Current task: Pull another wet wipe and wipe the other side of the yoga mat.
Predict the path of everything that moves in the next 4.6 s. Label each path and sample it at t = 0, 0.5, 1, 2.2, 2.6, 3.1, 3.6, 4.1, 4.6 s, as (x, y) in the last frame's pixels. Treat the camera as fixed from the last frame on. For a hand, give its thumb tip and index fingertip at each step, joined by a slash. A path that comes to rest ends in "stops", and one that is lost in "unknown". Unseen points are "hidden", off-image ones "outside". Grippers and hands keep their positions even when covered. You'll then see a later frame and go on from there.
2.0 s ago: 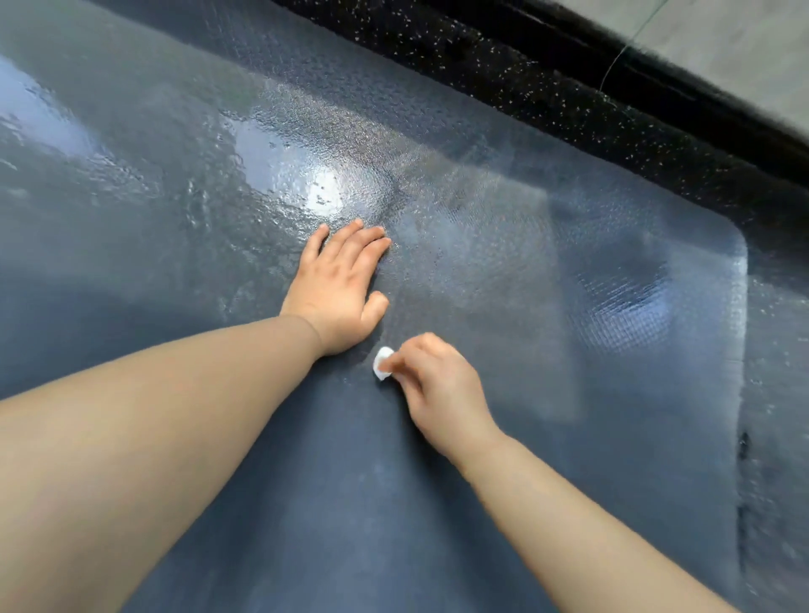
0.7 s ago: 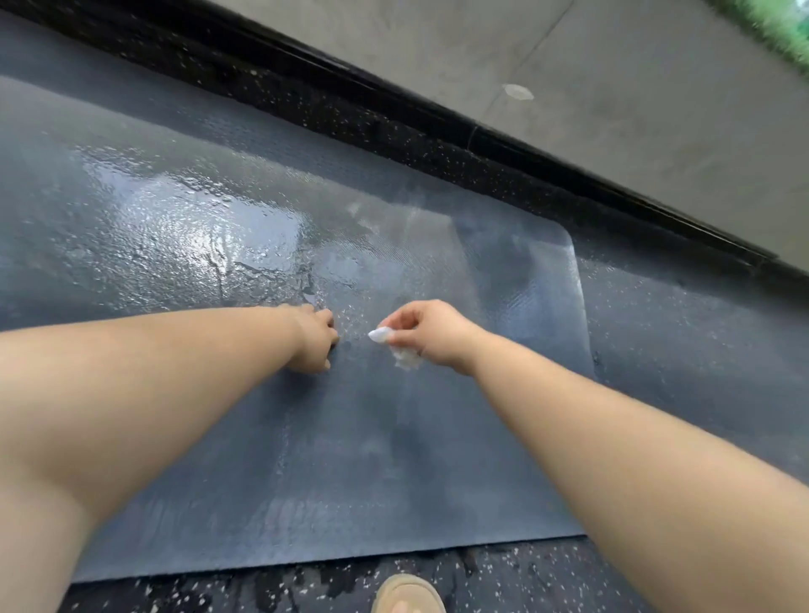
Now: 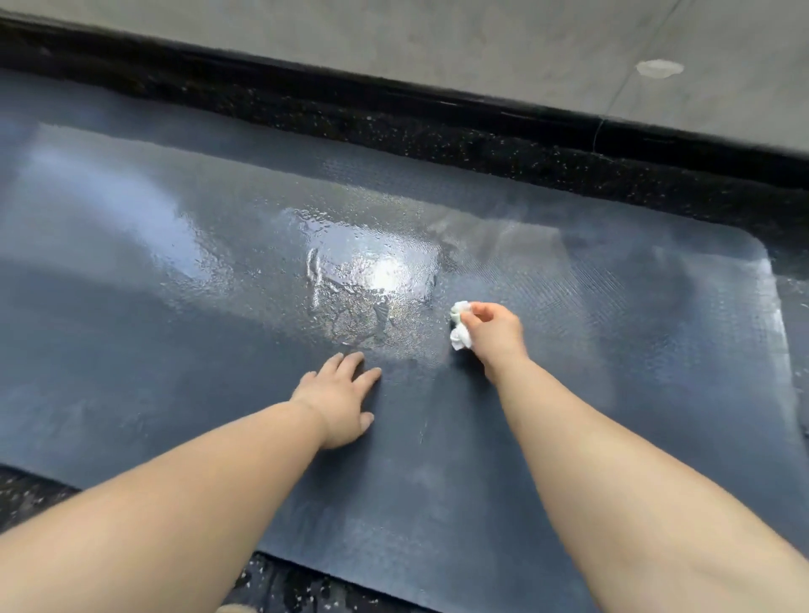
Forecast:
crumpled white wet wipe: (460, 326) (453, 276) (393, 406) (381, 521) (457, 372) (444, 453) (434, 529) (441, 591) (464, 551)
left hand: (372, 408)/(378, 361) (384, 420)/(381, 368) (370, 415)/(372, 366) (357, 454)/(357, 400) (358, 455)/(356, 401) (356, 459)/(355, 407) (357, 498)/(358, 458) (357, 528)/(360, 486) (357, 527)/(360, 485)
right hand: (460, 317)/(459, 311) (459, 278)/(460, 269) (399, 409)/(392, 405) (394, 531)/(382, 534) (463, 375)/(458, 371) (458, 461)/(450, 454) (448, 538)/(436, 532) (459, 602)/(447, 594) (467, 568)/(460, 556)

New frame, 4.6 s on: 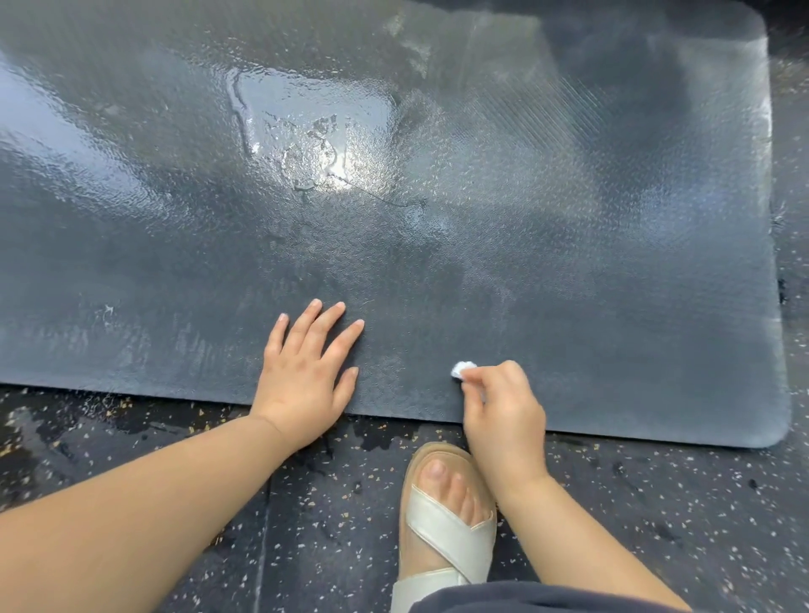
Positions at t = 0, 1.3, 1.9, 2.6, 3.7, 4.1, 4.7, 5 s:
crumpled white wet wipe: (463, 370) (345, 326) (359, 220) (322, 230) (393, 55) (355, 159) (426, 60) outside
left hand: (354, 367)/(349, 335) (285, 329)/(278, 306) (287, 292)/(280, 263) (283, 285)/(275, 261) (285, 234)/(271, 198) (318, 121)/(304, 102) (339, 135)/(315, 118) (340, 137)/(316, 122)
right hand: (467, 384)/(460, 375) (361, 338)/(346, 331) (371, 220)/(359, 219) (338, 232)/(325, 235) (406, 60)/(390, 53) (362, 162)/(346, 153) (424, 60)/(428, 54) outside

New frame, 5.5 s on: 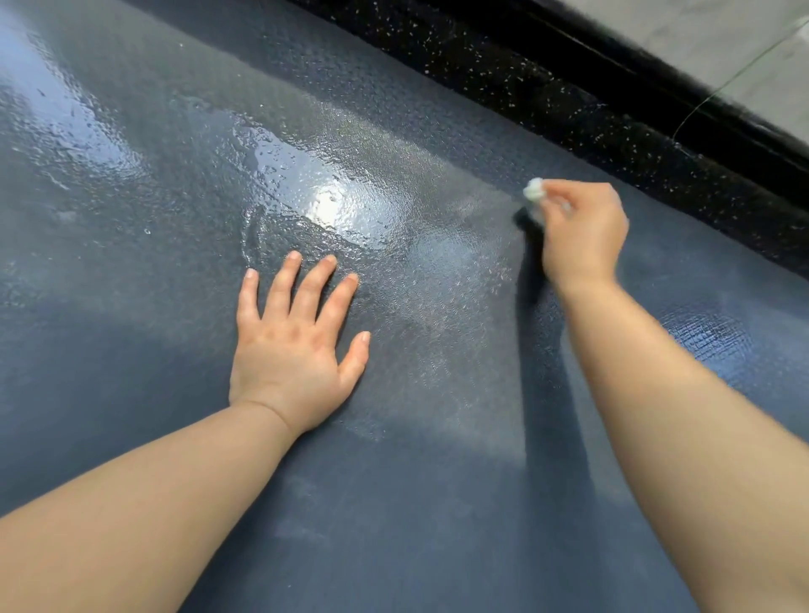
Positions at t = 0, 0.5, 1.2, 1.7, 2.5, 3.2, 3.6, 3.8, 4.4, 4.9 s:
crumpled white wet wipe: (535, 191) (470, 248) (464, 163) (434, 135) (435, 192) (429, 278) (374, 398) (300, 552) (272, 593) (411, 420)
left hand: (364, 332)/(339, 287) (363, 331)/(339, 289) (363, 333)/(340, 292) (362, 334)/(340, 293) (351, 330)/(334, 287) (346, 328)/(337, 274) (342, 349)/(335, 278) (308, 445)/(302, 375) (236, 572)/(239, 488) (222, 590)/(231, 506)
right hand: (537, 188)/(535, 181) (474, 248)/(471, 241) (462, 161)/(462, 156) (436, 135)/(430, 132) (433, 193)/(430, 183) (437, 290)/(430, 274) (386, 408)/(373, 402) (317, 560)/(298, 560) outside (419, 426)/(411, 418)

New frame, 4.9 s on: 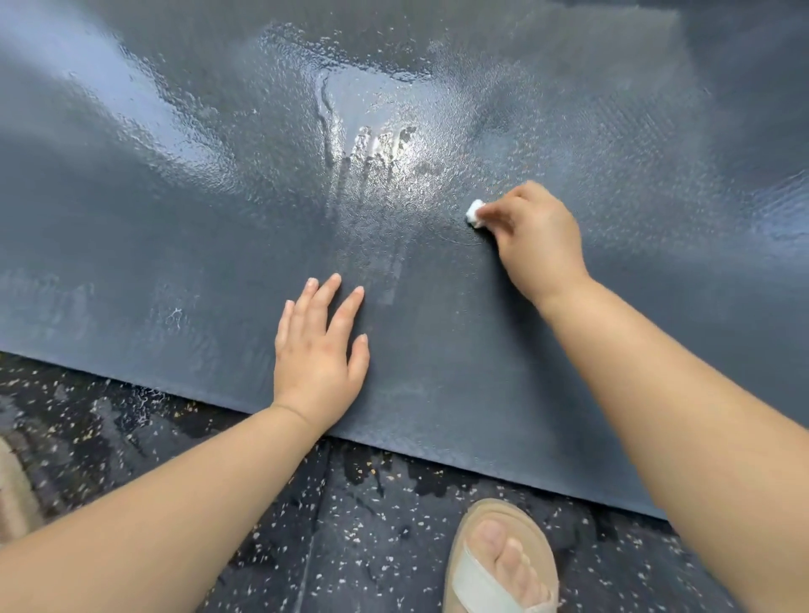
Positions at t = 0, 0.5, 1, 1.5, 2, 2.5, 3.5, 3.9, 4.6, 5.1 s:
crumpled white wet wipe: (475, 214) (422, 296) (362, 427) (378, 247) (379, 174) (313, 409) (385, 254) (373, 275) (454, 117) (317, 213)
left hand: (359, 336)/(353, 294) (356, 340)/(351, 295) (342, 374)/(332, 336) (338, 375)/(332, 339) (310, 385)/(309, 352) (288, 386)/(290, 353) (281, 344)/(281, 311) (292, 225)/(291, 173) (313, 105)/(315, 63) (333, 102)/(332, 59)
right hand: (482, 214)/(475, 215) (434, 301)/(425, 299) (370, 433)/(358, 432) (383, 247)/(376, 248) (385, 170)/(382, 158) (326, 405)/(311, 409) (391, 260)/(385, 258) (381, 269)/(376, 271) (450, 112)/(455, 112) (325, 213)/(316, 209)

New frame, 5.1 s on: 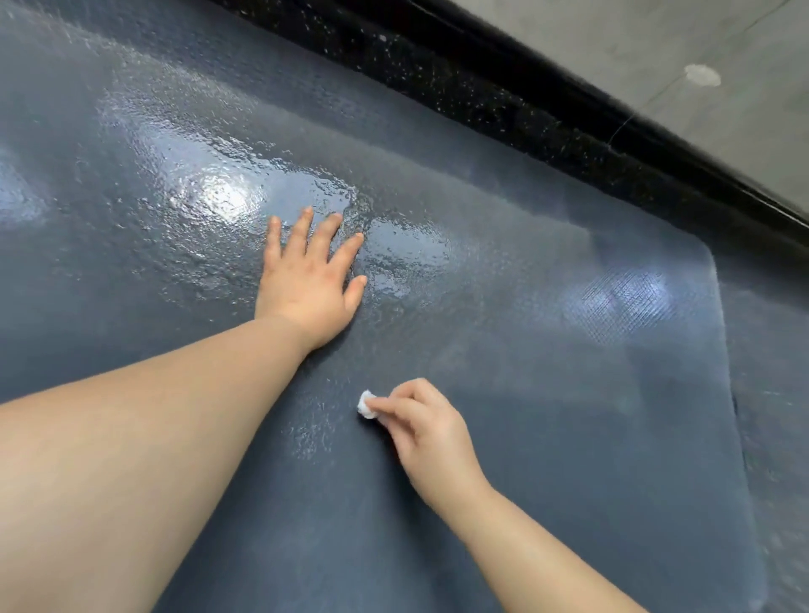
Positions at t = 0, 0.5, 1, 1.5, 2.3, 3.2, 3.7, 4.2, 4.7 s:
crumpled white wet wipe: (367, 404) (418, 285) (506, 236) (457, 230) (502, 148) (486, 131) (478, 122) (436, 97) (401, 213)
left hand: (361, 273)/(354, 227) (363, 271)/(354, 226) (382, 224)/(371, 180) stops
right hand: (377, 405)/(365, 400) (420, 294)/(414, 285) (512, 239)/(505, 232) (462, 233)/(455, 223) (504, 147)/(496, 141) (476, 135)/(465, 122) (481, 114)/(475, 119) (436, 92)/(429, 91) (410, 214)/(403, 209)

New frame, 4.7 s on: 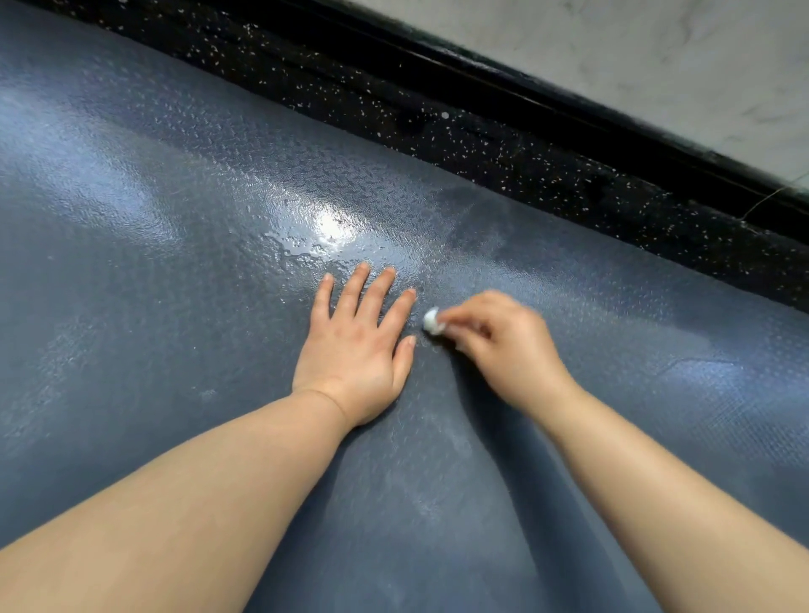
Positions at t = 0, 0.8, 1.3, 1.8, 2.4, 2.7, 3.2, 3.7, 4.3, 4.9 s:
crumpled white wet wipe: (432, 321) (455, 360) (334, 606) (416, 443) (384, 446) (285, 593) (398, 578) outside outside outside
left hand: (411, 330)/(407, 280) (406, 331)/(409, 280) (348, 443)/(376, 372) (279, 563)/(316, 473) outside/(272, 596) outside/(269, 600) outside/(260, 603) outside/(246, 604) outside/(222, 603) outside/(153, 590)
right hand: (443, 323)/(435, 316) (465, 368)/(455, 356) outside/(326, 612) (423, 452)/(417, 438) (397, 462)/(385, 439) (299, 606)/(286, 602) (404, 598)/(394, 579) outside outside outside

